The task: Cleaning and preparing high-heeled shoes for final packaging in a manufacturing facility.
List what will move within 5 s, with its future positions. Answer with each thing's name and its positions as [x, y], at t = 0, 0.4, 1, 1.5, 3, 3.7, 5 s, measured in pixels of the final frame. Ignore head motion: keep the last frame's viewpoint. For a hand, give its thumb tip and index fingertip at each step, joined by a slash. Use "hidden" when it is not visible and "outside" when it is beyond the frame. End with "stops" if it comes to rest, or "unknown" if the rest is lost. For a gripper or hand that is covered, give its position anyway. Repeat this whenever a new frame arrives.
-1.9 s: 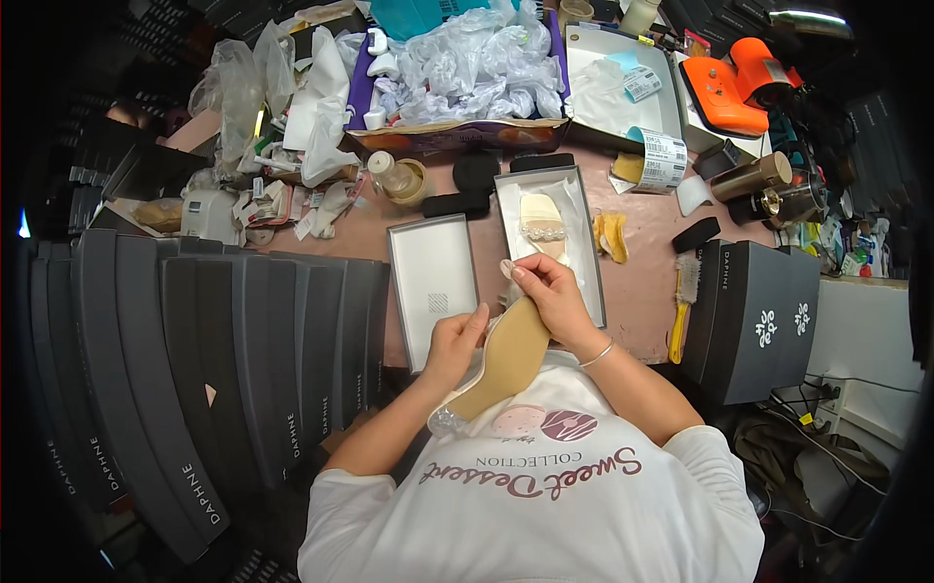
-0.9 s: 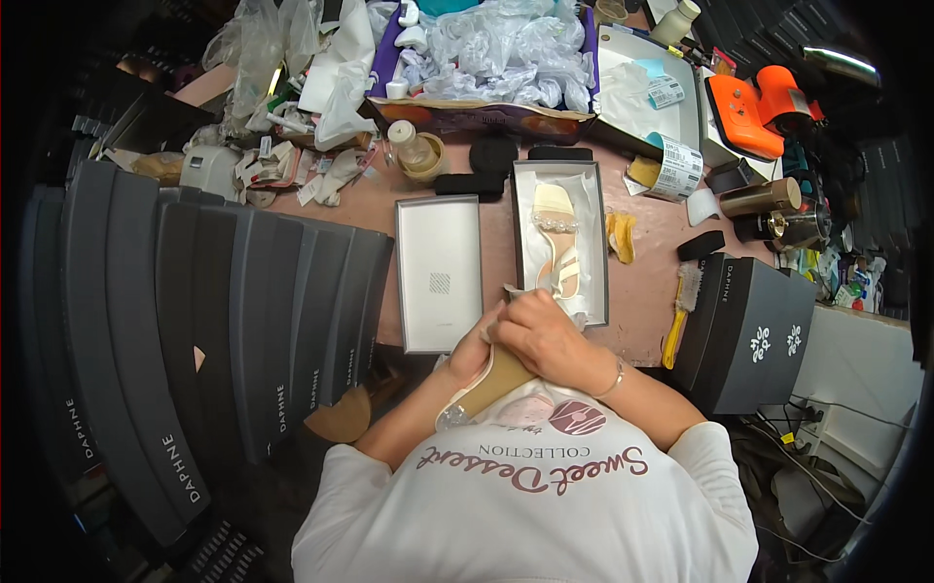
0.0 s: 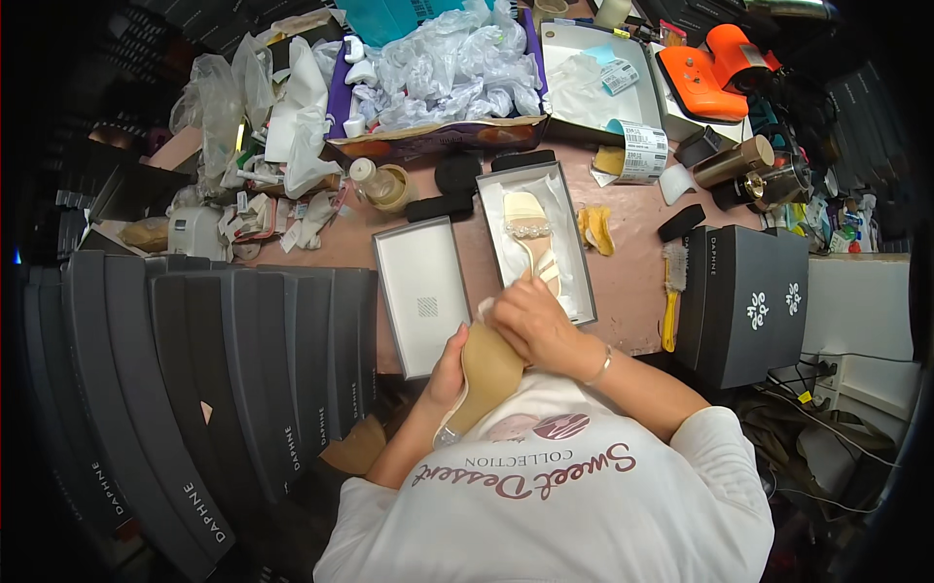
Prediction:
cream high-heeled sandal with tan sole: [485, 377] [480, 359] [463, 365] [459, 363] [472, 363] [475, 365] [458, 348]
small whitish wiping cloth: [487, 309] [524, 298] [465, 350] [465, 341] [488, 352] [463, 293] [515, 291]
left hand: [458, 326]/[497, 311] [441, 314]/[484, 287] [425, 319]/[465, 290] [420, 318]/[461, 287] [439, 318]/[477, 295] [434, 315]/[474, 295] [408, 309]/[444, 278]
right hand: [500, 340]/[499, 335] [518, 281]/[517, 275] [482, 348]/[469, 343] [482, 360]/[474, 342] [499, 362]/[491, 351] [471, 317]/[470, 310] [503, 248]/[494, 251]

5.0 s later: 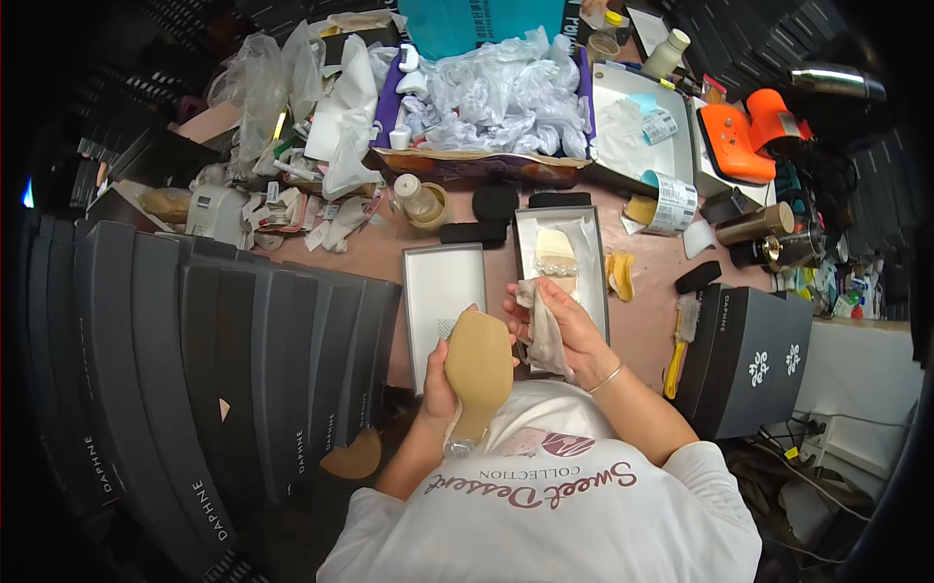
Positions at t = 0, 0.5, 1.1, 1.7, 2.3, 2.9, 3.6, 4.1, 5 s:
cream high-heeled sandal with tan sole: [479, 376] [420, 290] [422, 278] [428, 293] [443, 329] [468, 368] [469, 382] [481, 378] [484, 392]
small whitish wiping cloth: [541, 329] [424, 194] [413, 192] [504, 178] [424, 213] [485, 353] [475, 353] [488, 340] [488, 343]
clear plastic bottle with white cap: [417, 200] [417, 200] [411, 203] [457, 176] [414, 203] stops
left hand: [437, 333]/[472, 306] [361, 258]/[397, 226] [365, 253]/[406, 221] [375, 268]/[413, 235] [385, 298]/[431, 268] [426, 331]/[468, 305] [427, 341]/[473, 312] [428, 335]/[480, 312] [435, 335]/[485, 313]
right hand: [536, 287]/[527, 288] [427, 194]/[425, 188] [418, 213]/[406, 185] [502, 156]/[510, 139] [437, 220]/[431, 211] [501, 370]/[493, 360] [488, 374]/[478, 363] [488, 358]/[480, 346] [487, 296]/[487, 290]

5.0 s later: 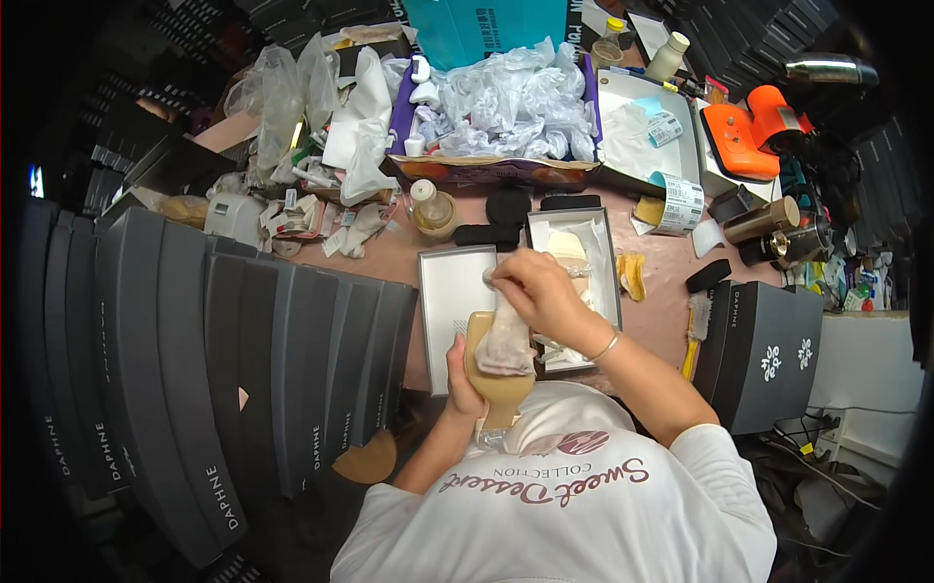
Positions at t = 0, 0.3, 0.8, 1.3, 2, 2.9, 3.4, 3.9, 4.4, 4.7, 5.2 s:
cream high-heeled sandal with tan sole: [501, 386] [489, 368] [488, 368] [492, 370] [494, 370] [493, 366] [501, 376] [490, 365] [496, 371] [489, 360] [482, 351]
small whitish wiping cloth: [505, 335] [543, 343] [505, 380] [488, 338] [509, 377] [502, 373] [511, 332] [505, 387] [526, 355] [601, 301] [634, 256]
left hand: [453, 329]/[501, 310] [438, 333]/[489, 304] [448, 329]/[497, 306] [449, 326]/[497, 304] [458, 328]/[504, 307] [458, 325]/[505, 305] [453, 330]/[508, 317] [445, 324]/[496, 301] [452, 323]/[495, 306] [440, 318]/[494, 297] [439, 308]/[488, 289]
right hand: [503, 290]/[504, 284] [556, 334]/[554, 328] [517, 386]/[510, 373] [512, 368]/[501, 354] [523, 383]/[509, 369] [516, 375]/[511, 368] [500, 296]/[499, 288] [520, 387]/[515, 377] [510, 320]/[508, 311] [624, 286]/[626, 279] [629, 263]/[634, 250]

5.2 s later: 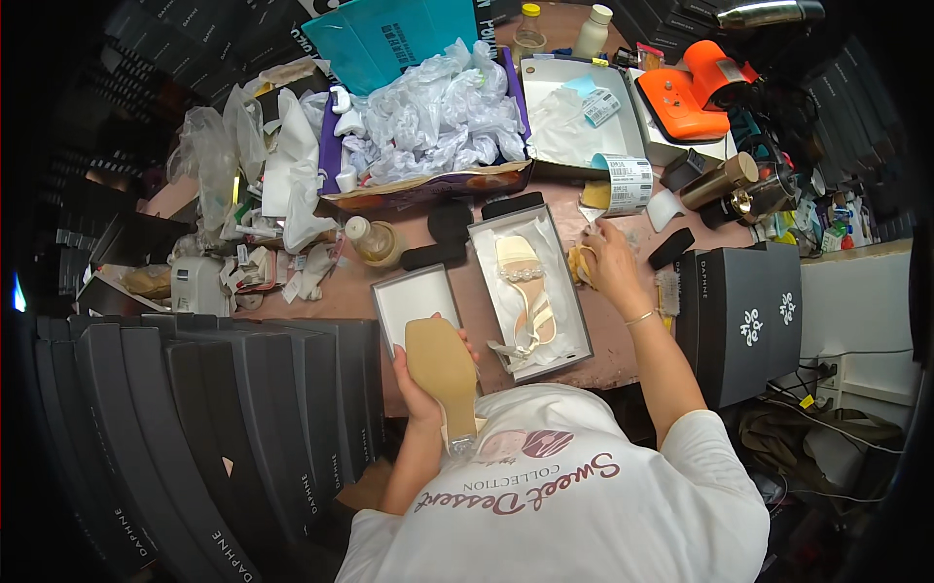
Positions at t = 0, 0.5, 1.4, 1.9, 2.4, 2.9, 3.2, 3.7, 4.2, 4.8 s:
cream high-heeled sandal with tan sole: [444, 377] [449, 375] [467, 369] [449, 335] [438, 329] [407, 338] stops
cream high-heeled sandal with tan sole: [525, 290] [529, 287] [534, 341] [519, 300] [515, 306] [560, 295] [605, 299] [572, 286] [529, 273] [534, 299]
small whitish wiping cloth: [590, 242] [614, 238] [614, 238] [614, 238] [614, 238] [614, 238] [614, 238] [614, 238] [610, 236] [592, 289]
white tissue paper sheet: [556, 286] [556, 286] [551, 394] [524, 342] [516, 343] [518, 331] [529, 295] [518, 277] stops
left hand: [392, 344]/[438, 315] [391, 343]/[438, 315] [415, 325]/[481, 304] [393, 295]/[440, 275] [384, 297]/[418, 273] [500, 351]/[497, 329] [518, 342]/[523, 320] [580, 362]/[563, 309] [498, 334]/[517, 311] [524, 359]/[541, 332]
right hand: [581, 253]/[584, 239] [543, 308]/[547, 263] [531, 334]/[493, 303] [549, 321]/[518, 294] [546, 320]/[533, 288] [568, 298]/[557, 274] [611, 302]/[585, 298] [571, 301]/[542, 276] [596, 259]/[599, 248] [593, 304]/[592, 290]

